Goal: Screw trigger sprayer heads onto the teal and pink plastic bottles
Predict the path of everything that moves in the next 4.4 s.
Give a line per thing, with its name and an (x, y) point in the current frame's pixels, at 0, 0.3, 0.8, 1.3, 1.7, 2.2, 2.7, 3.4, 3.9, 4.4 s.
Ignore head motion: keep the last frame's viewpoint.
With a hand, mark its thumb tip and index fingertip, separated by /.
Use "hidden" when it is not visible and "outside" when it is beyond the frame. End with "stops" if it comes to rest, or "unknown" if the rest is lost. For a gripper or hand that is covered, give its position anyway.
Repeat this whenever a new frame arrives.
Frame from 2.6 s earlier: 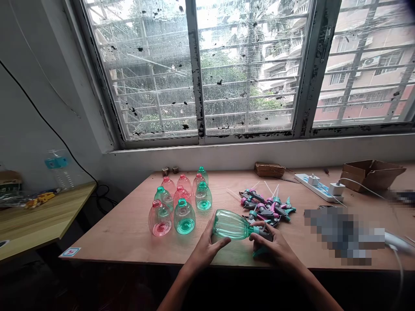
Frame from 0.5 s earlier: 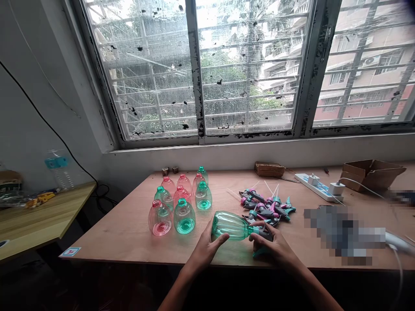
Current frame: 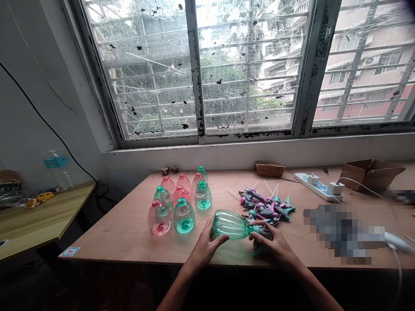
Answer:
teal plastic bottle: (230, 225) (231, 223) (230, 224) (231, 224) (231, 225) (231, 227) (232, 226) (230, 228) (232, 228) (216, 213)
gray and teal trigger sprayer head: (263, 235) (263, 235) (263, 235) (263, 234) (263, 235) (263, 235) (264, 235) (261, 230) (261, 220) (236, 183)
left hand: (229, 235)/(224, 214) (229, 237)/(220, 211) (229, 236)/(220, 211) (229, 237)/(222, 213) (229, 236)/(223, 214) (231, 245)/(217, 210) (232, 243)/(217, 209) (226, 237)/(217, 212) (231, 250)/(220, 217) (223, 240)/(205, 213)
right hand: (253, 232)/(251, 226) (252, 233)/(251, 226) (252, 233)/(251, 227) (252, 233)/(251, 227) (252, 234)/(251, 227) (252, 233)/(251, 228) (252, 231)/(252, 231) (250, 234)/(249, 230) (254, 224)/(250, 228) (224, 221)/(228, 202)

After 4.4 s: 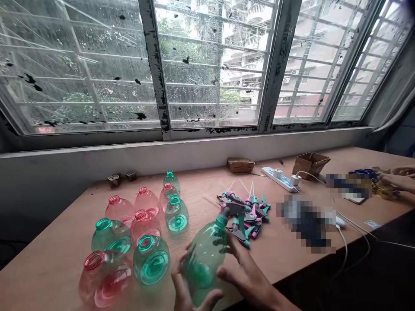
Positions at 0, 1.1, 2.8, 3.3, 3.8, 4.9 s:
teal plastic bottle: (206, 257) (259, 175) (263, 180) stops
gray and teal trigger sprayer head: (232, 211) (267, 161) (270, 165) stops
teal plastic bottle: (151, 260) (151, 260) (212, 259) (214, 259) (218, 250) (217, 256)
gray and teal trigger sprayer head: (239, 235) (239, 235) hidden (262, 239) (254, 248) (255, 258)
left hand: (216, 287)/(185, 249) (208, 286)/(208, 262) (201, 281)/(206, 252) (205, 281)/(198, 251) (210, 276)/(200, 239) (217, 292)/(194, 244)
right hand: (220, 271)/(216, 230) (253, 176)/(267, 171) unknown

